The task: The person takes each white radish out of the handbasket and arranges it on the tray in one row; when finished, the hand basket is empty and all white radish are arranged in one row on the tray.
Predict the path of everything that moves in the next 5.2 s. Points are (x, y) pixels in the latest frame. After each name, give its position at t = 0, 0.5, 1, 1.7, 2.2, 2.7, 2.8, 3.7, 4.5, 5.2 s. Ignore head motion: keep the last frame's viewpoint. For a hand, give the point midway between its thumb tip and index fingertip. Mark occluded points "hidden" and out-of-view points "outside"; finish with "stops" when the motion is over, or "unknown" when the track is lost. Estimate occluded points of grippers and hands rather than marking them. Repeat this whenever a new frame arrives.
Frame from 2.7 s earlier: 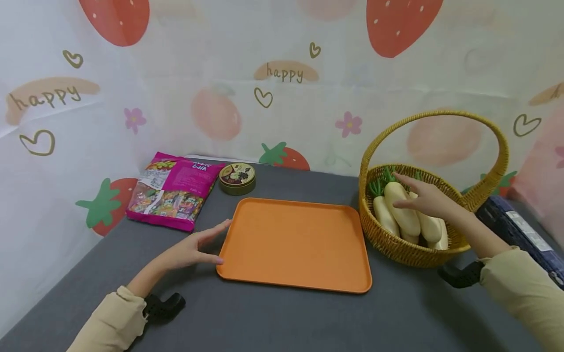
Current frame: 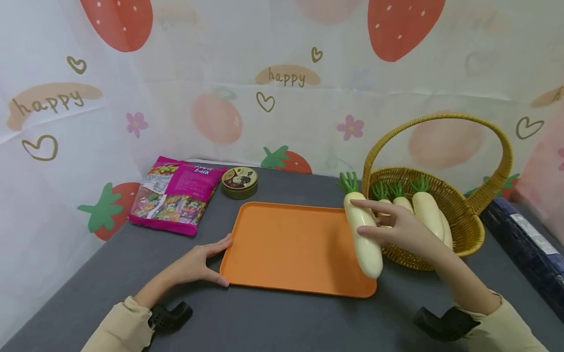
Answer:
white radish with green leaves: (363, 234) (306, 221) (266, 222) (251, 245) stops
right hand: (346, 212) (296, 200) (260, 202) (241, 228) (236, 228) (241, 227) (240, 227) (354, 186) (413, 194) (407, 200)

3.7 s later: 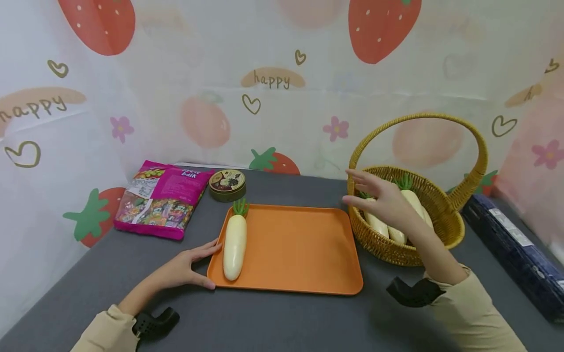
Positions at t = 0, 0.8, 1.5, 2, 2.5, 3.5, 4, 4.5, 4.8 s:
white radish with green leaves: (414, 209) (411, 216) (410, 216) (412, 222) (412, 220) (396, 217) (375, 225) (345, 244) (328, 233)
right hand: (338, 185) (397, 192) (392, 199) (389, 207) (389, 202) (382, 197) (361, 206) (330, 223) (315, 213)

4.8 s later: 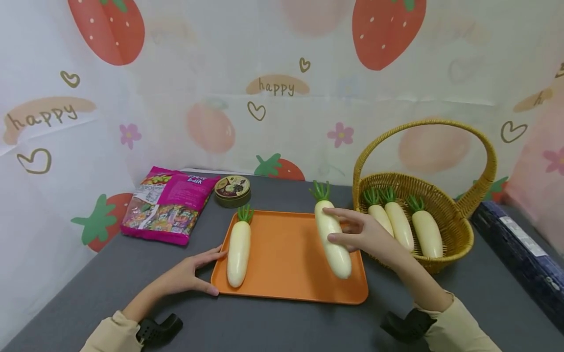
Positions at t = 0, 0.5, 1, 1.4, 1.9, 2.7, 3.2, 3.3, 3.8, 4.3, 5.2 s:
white radish with green leaves: (332, 240) (299, 234) (285, 239) (274, 249) (268, 252) stops
right hand: (319, 219) (289, 215) (273, 222) (261, 234) (257, 235) (288, 216) (332, 196) (335, 194) (357, 191) (367, 196) (365, 214)

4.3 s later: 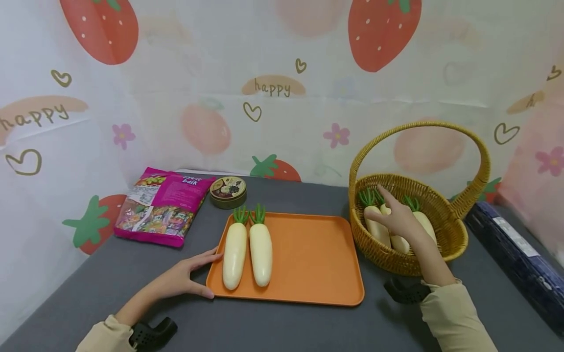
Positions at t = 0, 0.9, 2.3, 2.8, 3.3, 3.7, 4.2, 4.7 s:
white radish with green leaves: (377, 227) (377, 225) (385, 217) (377, 229) (352, 244) (325, 251) (315, 255) (297, 248)
right hand: (363, 197) (361, 215) (369, 198) (362, 208) (337, 225) (312, 232) (303, 235) (286, 231)

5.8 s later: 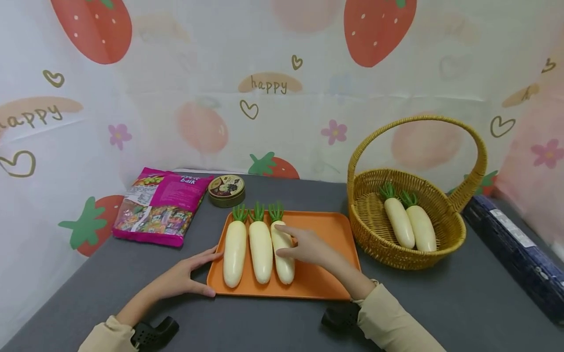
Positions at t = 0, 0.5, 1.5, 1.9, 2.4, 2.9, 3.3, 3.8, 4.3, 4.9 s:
white radish with green leaves: (399, 223) (399, 223) (399, 223) (398, 224) (388, 219) (395, 209) (401, 215) (394, 238) (353, 233) (318, 245)
right hand: (273, 235) (291, 224) (389, 202) (381, 206) (372, 208) (378, 196) (384, 199) (377, 220) (340, 219) (305, 231)

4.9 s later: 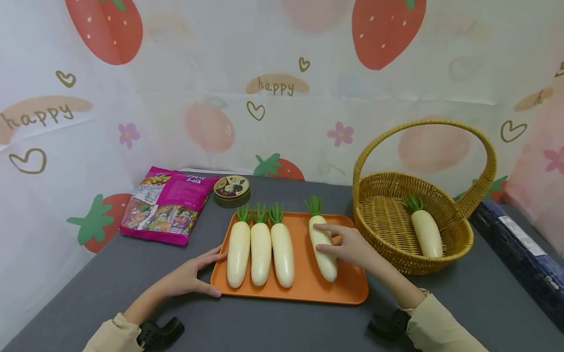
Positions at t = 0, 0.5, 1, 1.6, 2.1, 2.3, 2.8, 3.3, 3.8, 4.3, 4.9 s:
white radish with green leaves: (323, 247) (312, 257) (306, 254) stops
white radish with green leaves: (427, 234) (427, 234) (427, 234) (427, 234) (427, 234) (427, 234) (427, 234) (425, 238) (417, 232) (411, 230) (369, 248)
right hand: (310, 233) (297, 241) (291, 239) (315, 222) (369, 198) (389, 194) (398, 210) (401, 218) (396, 211) (392, 203) (356, 214)

